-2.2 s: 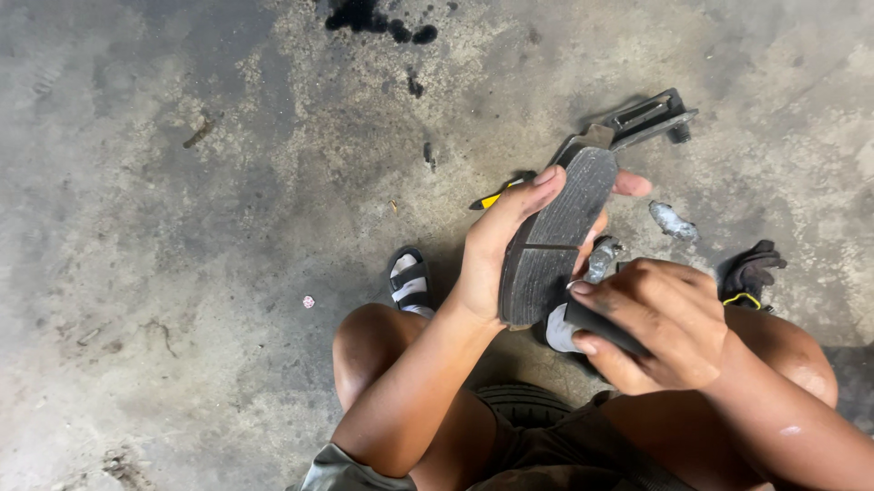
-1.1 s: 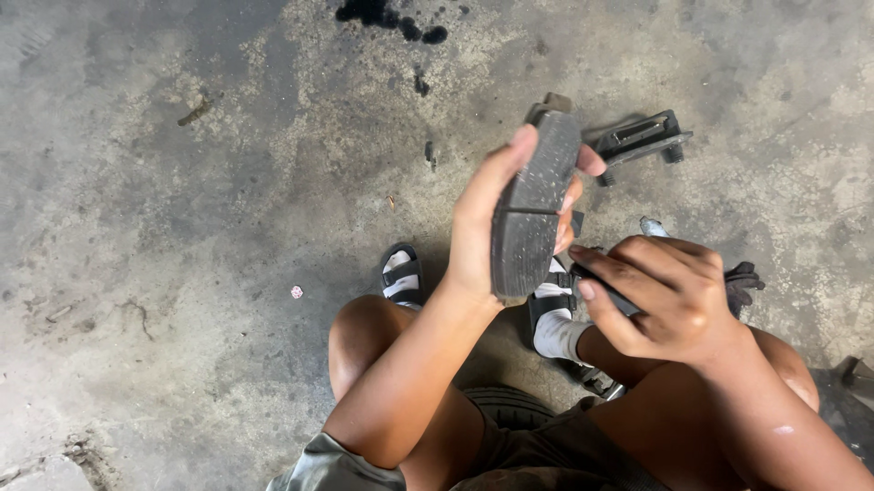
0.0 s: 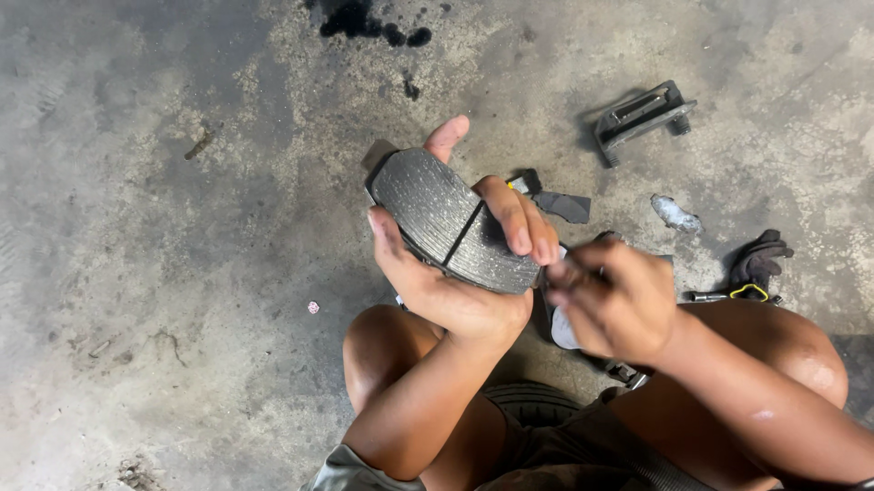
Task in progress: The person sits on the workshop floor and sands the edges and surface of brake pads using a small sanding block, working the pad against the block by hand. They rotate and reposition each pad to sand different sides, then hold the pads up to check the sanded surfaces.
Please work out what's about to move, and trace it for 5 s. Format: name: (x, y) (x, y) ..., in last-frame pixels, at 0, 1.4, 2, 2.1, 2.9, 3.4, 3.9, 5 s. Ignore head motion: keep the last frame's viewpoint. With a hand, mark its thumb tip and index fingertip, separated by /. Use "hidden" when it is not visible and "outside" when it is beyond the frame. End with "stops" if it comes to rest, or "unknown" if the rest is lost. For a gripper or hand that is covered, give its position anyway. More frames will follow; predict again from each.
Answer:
gray grooved brake pad: (452, 222) (434, 231) (434, 224) (434, 225) (432, 221) (432, 218) stops
small dark sanding block: (563, 284) hidden hidden (583, 252) (554, 254) (536, 255) (532, 258) (528, 261)
left hand: (360, 214)/(461, 120) (347, 218)/(461, 231) (349, 202)/(457, 226) (350, 204)/(458, 226) (354, 198)/(456, 212) (349, 199)/(450, 204) stops
right hand: (559, 277)/(577, 268) (562, 262)/(573, 253) (563, 260)/(570, 261) (581, 258)/(591, 262) (556, 255)/(566, 258) (541, 260)/(550, 255) (535, 266)/(555, 262) (530, 263)/(551, 266)

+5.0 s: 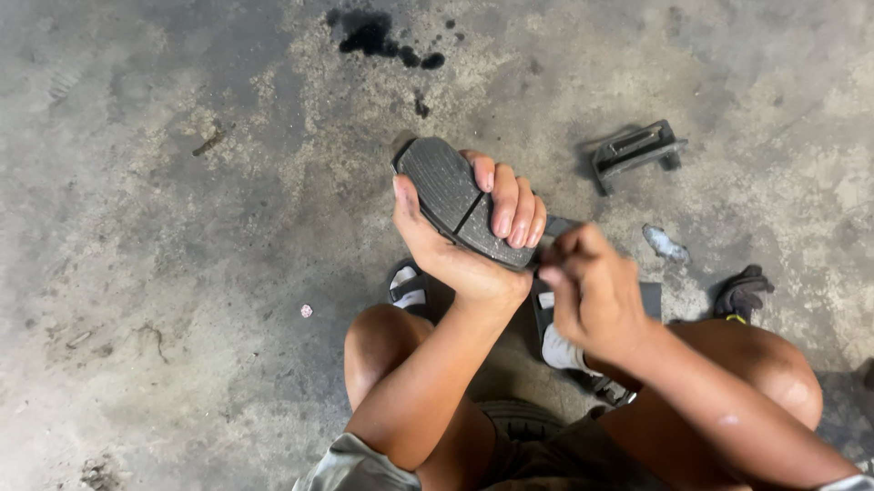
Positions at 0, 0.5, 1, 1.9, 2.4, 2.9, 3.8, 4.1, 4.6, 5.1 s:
gray grooved brake pad: (463, 203) (463, 203) (469, 203) (471, 200) (471, 202) (480, 202) stops
small dark sanding block: (545, 258) (546, 257) (547, 260) (554, 263) (543, 273) (565, 252) (556, 264) (546, 271) stops
left hand: (389, 181)/(481, 190) (388, 177)/(482, 189) (393, 172)/(484, 189) (399, 165)/(486, 188) (399, 166)/(488, 188) (409, 157)/(490, 188) stops
right hand: (544, 261)/(567, 262) (542, 262)/(566, 260) (542, 263)/(567, 259) (543, 273)/(554, 261) (545, 270)/(559, 263) (565, 256)/(577, 248) (549, 273)/(552, 263) stops

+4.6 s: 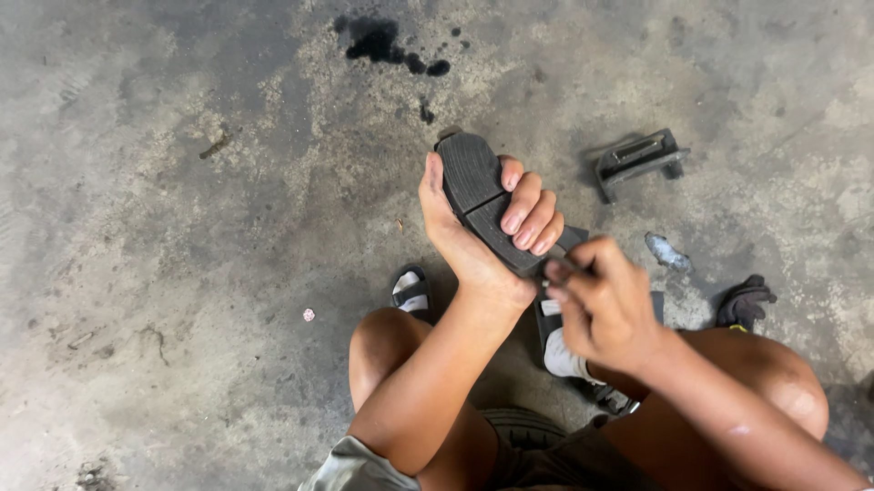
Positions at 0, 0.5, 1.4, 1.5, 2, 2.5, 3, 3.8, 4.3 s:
gray grooved brake pad: (489, 205) (489, 201) (480, 200) (493, 203) (537, 182) (648, 170) (579, 185) (524, 211) (553, 221)
small dark sanding block: (552, 273) (552, 274) (591, 254) (593, 246) (584, 212) (664, 203) (670, 189) (636, 192) (663, 227)
left hand: (424, 156)/(501, 190) (423, 156)/(502, 190) (405, 165)/(503, 184) (407, 177)/(511, 184) (465, 183)/(541, 145) (669, 156)/(664, 124) (649, 189)/(638, 143) (599, 204)/(599, 176) (630, 223)/(633, 192)
right hand: (553, 277)/(560, 266) (553, 276)/(562, 266) (583, 263)/(587, 232) (572, 258)/(569, 223) (590, 165)/(577, 194) (684, 152)/(651, 176) (680, 157)/(662, 189) (634, 192)/(606, 198) (672, 207)/(637, 217)

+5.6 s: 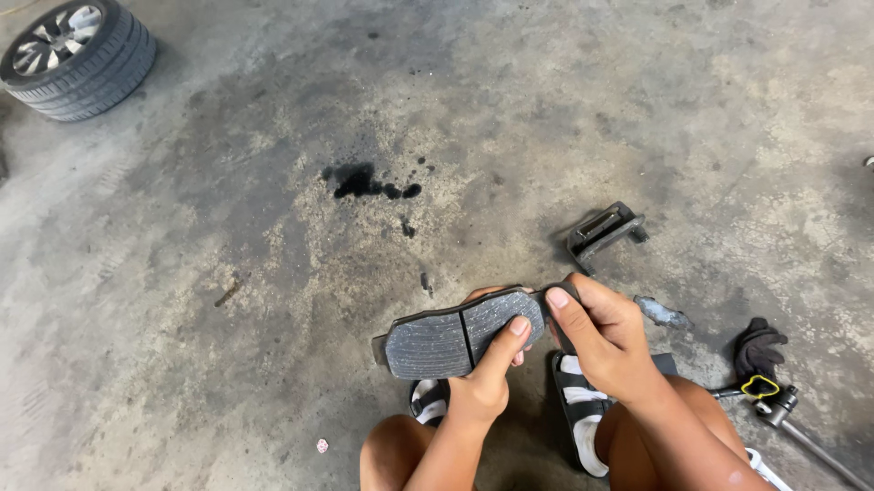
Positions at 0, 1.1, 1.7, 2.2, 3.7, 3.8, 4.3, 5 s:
gray grooved brake pad: (463, 336) (467, 332) (462, 330) (462, 342) (464, 345) (464, 340) (483, 346) (477, 329)
right hand: (559, 297)/(559, 324) (559, 290)/(559, 316) (550, 297)/(555, 327) (555, 298)/(560, 328) (557, 297)/(555, 327) (557, 296)/(557, 326) (569, 287)/(579, 318) (550, 290)/(572, 321)

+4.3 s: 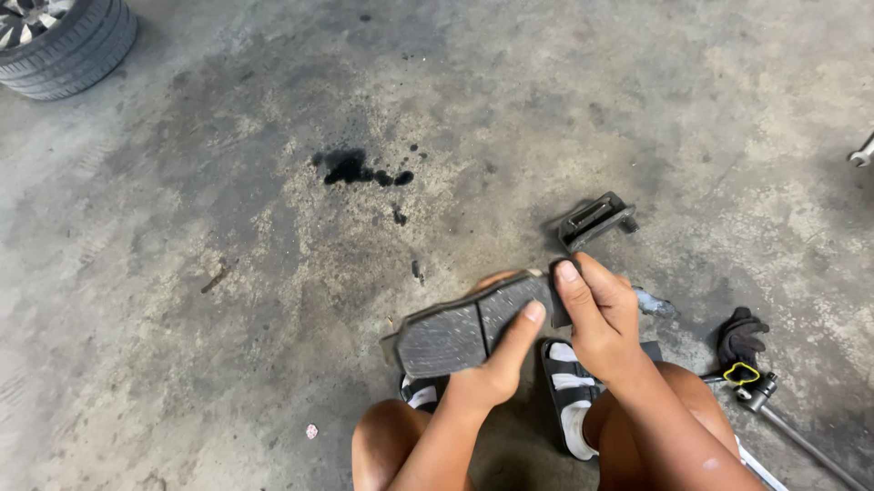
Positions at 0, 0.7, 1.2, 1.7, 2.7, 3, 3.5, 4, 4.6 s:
gray grooved brake pad: (477, 327) (470, 311) (461, 302) (457, 293) (475, 288) (457, 276) (467, 279) (471, 290) (455, 282)
small dark sanding block: (560, 295) (548, 290) (544, 291) (540, 286) (543, 259) (528, 258) (536, 246) stops
left hand: (533, 304)/(529, 281) (524, 307)/(516, 286) (523, 301)/(519, 291) (518, 295)/(515, 291) (519, 276)/(518, 276) (513, 274)/(511, 271) (516, 278)/(514, 277) (518, 279)/(519, 274) (508, 278)/(509, 277)
right hand: (564, 269)/(573, 300) (545, 272)/(566, 303) (549, 268)/(567, 300) (545, 261)/(564, 293) (544, 244)/(558, 274) (535, 238)/(546, 264) (538, 235)/(551, 263) (541, 234)/(554, 264) (544, 244)/(553, 268)

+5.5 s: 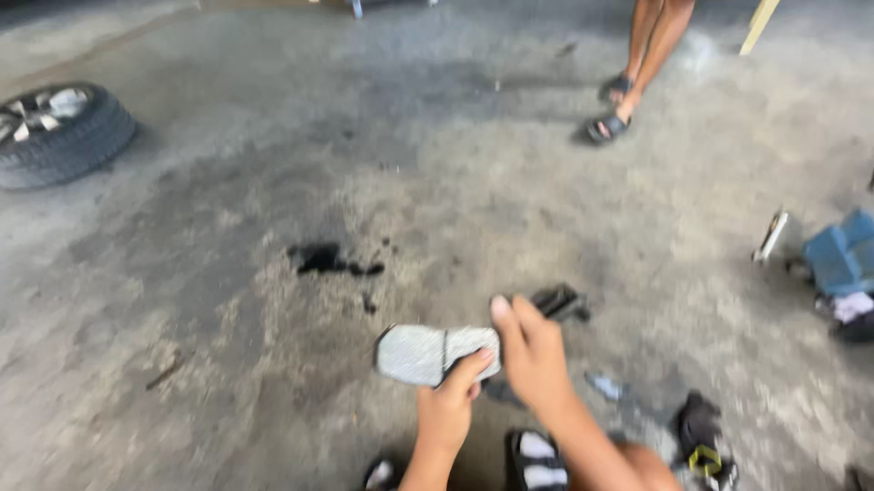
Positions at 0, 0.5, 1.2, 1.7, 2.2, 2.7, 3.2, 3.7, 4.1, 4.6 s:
gray grooved brake pad: (441, 353) (413, 364) (433, 381) (442, 388) (437, 378) (418, 374) stops
small dark sanding block: hidden hidden (500, 338) (507, 336) (497, 334) (487, 350) (490, 359) (491, 362) (498, 343) (494, 348)
left hand: (478, 348)/(477, 348) (460, 370)/(458, 365) (479, 372)/(477, 371) (482, 375)/(478, 369) (481, 374)/(475, 371) (471, 373)/(467, 366) (464, 377)/(460, 370) stops
right hand: (497, 313)/(509, 339) (487, 325)/(500, 347) (504, 332)/(518, 358) (505, 330)/(520, 359) (498, 333)/(513, 362) (490, 335)/(504, 359) (494, 343)/(506, 369) stops

